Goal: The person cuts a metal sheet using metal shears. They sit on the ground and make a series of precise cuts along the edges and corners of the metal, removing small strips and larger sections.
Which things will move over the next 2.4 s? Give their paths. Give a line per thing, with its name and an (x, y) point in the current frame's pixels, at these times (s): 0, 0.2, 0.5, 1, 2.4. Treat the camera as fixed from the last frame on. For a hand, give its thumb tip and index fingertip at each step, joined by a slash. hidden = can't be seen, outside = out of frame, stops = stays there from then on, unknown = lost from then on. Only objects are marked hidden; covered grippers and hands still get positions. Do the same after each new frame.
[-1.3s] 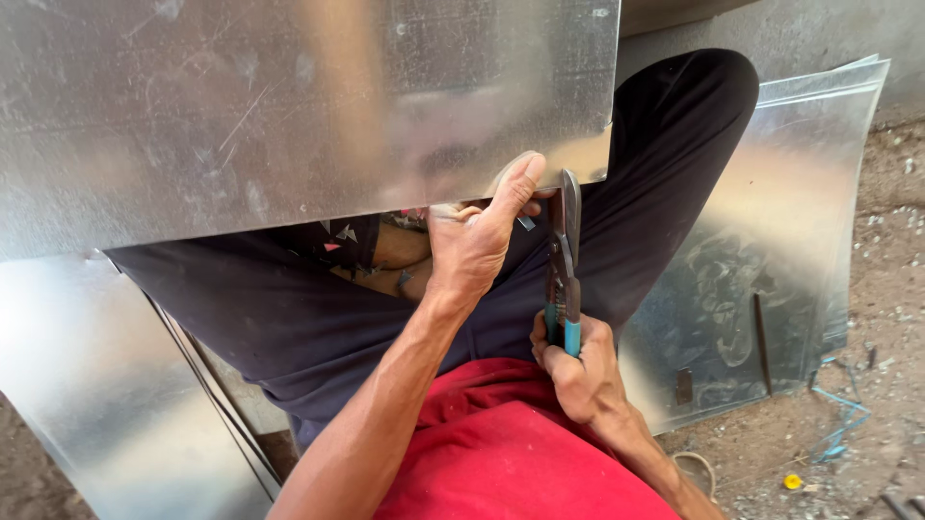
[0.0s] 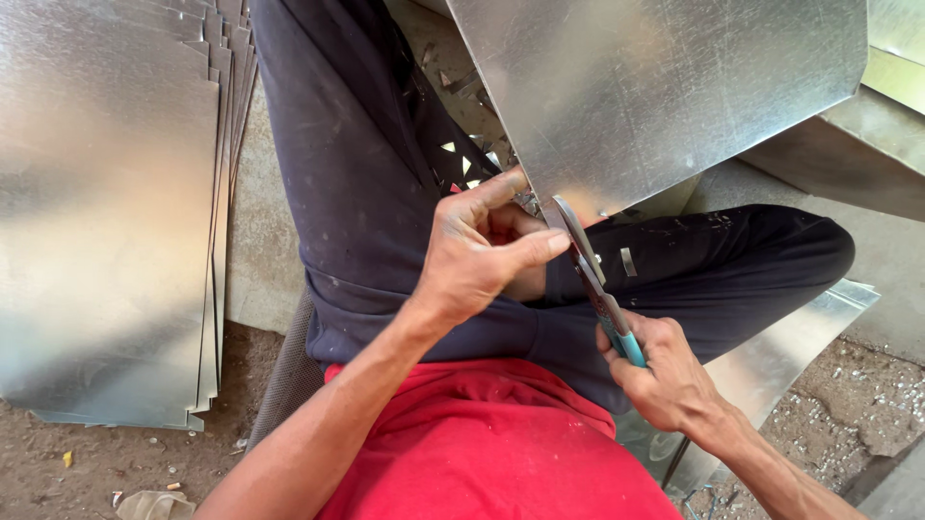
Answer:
large galvanized metal sheet: (650, 72) (650, 69) (643, 75) (651, 1) outside
metal shears with teal handles: (600, 293) (602, 298) (628, 333) (653, 333) (642, 341)
left hand: (560, 238)/(561, 183) (570, 233)/(575, 201) (553, 236)/(557, 210) (726, 265)/(714, 245) (689, 269)/(669, 239)
right hand: (610, 357)/(607, 347) (617, 362)/(612, 352) (627, 404)/(619, 399) (618, 398)/(600, 347) (613, 401)/(605, 390)

